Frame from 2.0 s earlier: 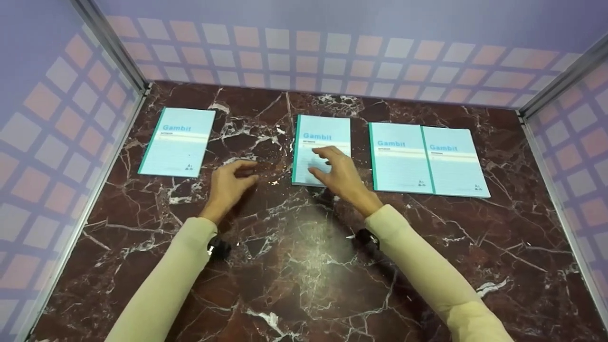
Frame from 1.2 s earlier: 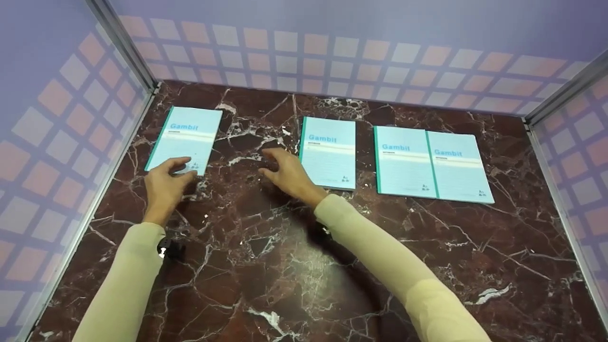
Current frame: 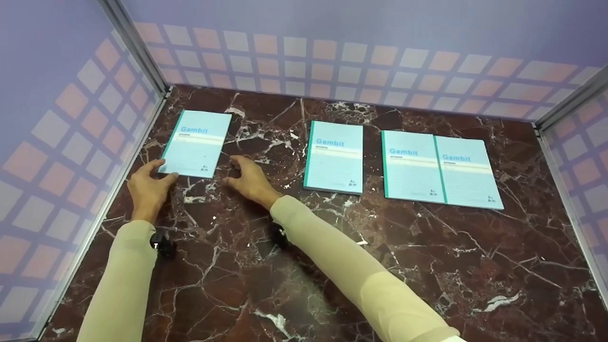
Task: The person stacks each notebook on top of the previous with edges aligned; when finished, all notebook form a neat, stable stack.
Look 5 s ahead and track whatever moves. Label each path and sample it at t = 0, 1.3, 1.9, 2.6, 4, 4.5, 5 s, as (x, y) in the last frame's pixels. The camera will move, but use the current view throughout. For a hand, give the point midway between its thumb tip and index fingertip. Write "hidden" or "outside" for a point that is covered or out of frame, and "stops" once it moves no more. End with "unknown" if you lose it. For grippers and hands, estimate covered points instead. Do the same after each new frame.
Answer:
light blue Gambit notebook: (197, 143) (201, 144) (205, 142) (218, 135) (288, 134) (313, 137) (326, 145)
left hand: (167, 163) (168, 163) (179, 159) (187, 151) (257, 155) (280, 157) (295, 164)
right hand: (225, 164) (225, 164) (239, 157) (243, 155) (311, 152) (333, 159) (346, 167)

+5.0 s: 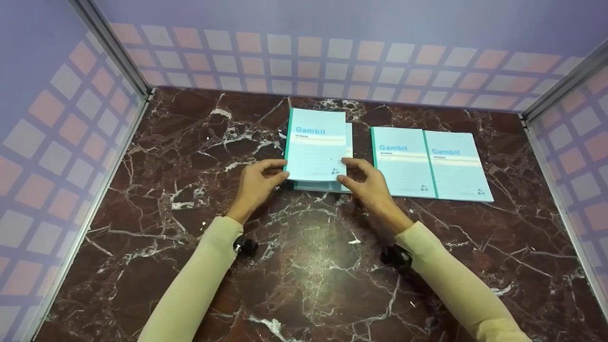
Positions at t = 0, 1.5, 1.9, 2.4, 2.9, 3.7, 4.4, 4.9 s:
light blue Gambit notebook: (315, 144) (327, 154) stops
left hand: (285, 165) (295, 177) (294, 176) (295, 177) (300, 168) (354, 173) (379, 185) (382, 187)
right hand: (336, 166) (346, 180) (346, 179) (348, 179) (368, 173) (421, 172) (425, 181) (425, 182)

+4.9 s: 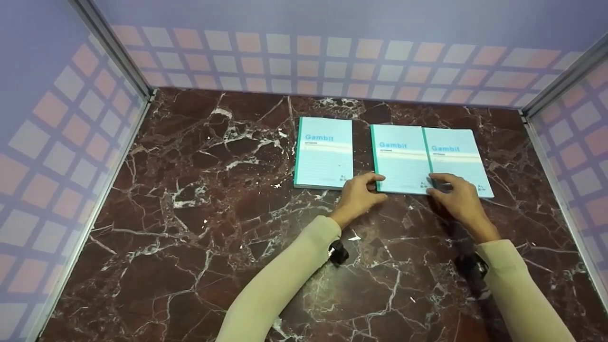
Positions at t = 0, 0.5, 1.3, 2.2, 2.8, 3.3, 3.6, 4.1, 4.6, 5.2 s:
light blue Gambit notebook: (401, 159) (402, 158) (402, 155) (393, 148) (372, 143) (351, 144) (340, 145) (328, 148) stops
left hand: (382, 184) (389, 175) (383, 166) (362, 164) (340, 162) (320, 165) (309, 167) (298, 170) stops
right hand: (425, 179) (424, 178) (426, 173) (414, 169) (392, 164) (372, 162) (361, 162) (348, 165) (346, 173) (347, 175)

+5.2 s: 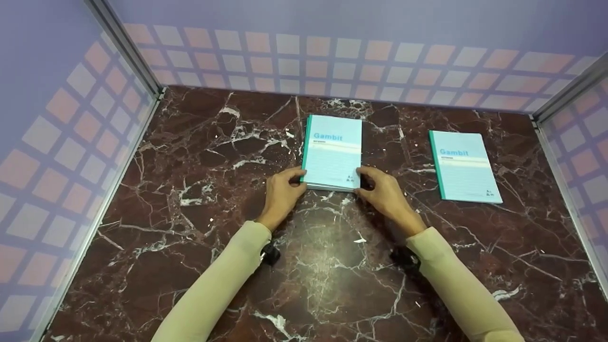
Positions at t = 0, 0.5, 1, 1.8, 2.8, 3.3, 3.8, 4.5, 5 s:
left hand: (303, 174) (303, 176) (303, 175) (330, 163) (388, 170) (409, 173) (428, 182) (436, 187) (438, 187)
right hand: (353, 176) (353, 176) (353, 176) (386, 169) (448, 168) (467, 172) (482, 180) (485, 184) (485, 186)

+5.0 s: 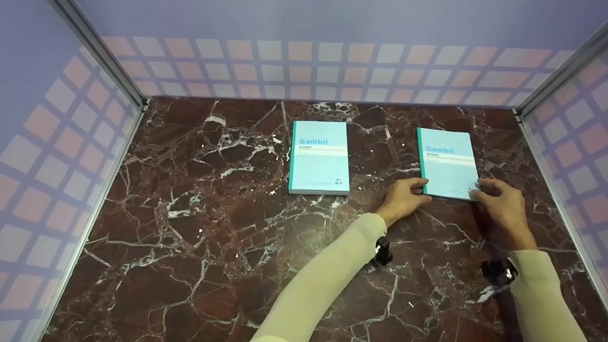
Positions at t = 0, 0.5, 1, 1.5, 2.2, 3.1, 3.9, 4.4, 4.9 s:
light blue Gambit notebook: (448, 163) (442, 165) (438, 167) (435, 164) (407, 153) (356, 148) (328, 148) (320, 152) (320, 154)
left hand: (426, 185) (421, 177) (420, 173) (412, 172) (378, 168) (326, 170) (297, 168) (289, 169) (291, 172)
right hand: (472, 182) (467, 182) (464, 183) (460, 179) (429, 168) (380, 162) (350, 163) (340, 166) (342, 170)

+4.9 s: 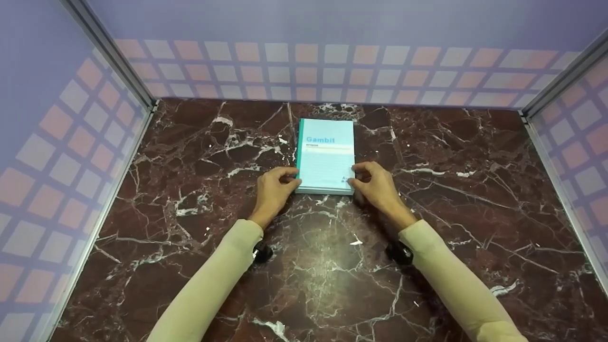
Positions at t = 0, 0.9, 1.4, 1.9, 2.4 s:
right hand: (347, 170) (347, 178) (349, 177) (350, 177) (360, 176)

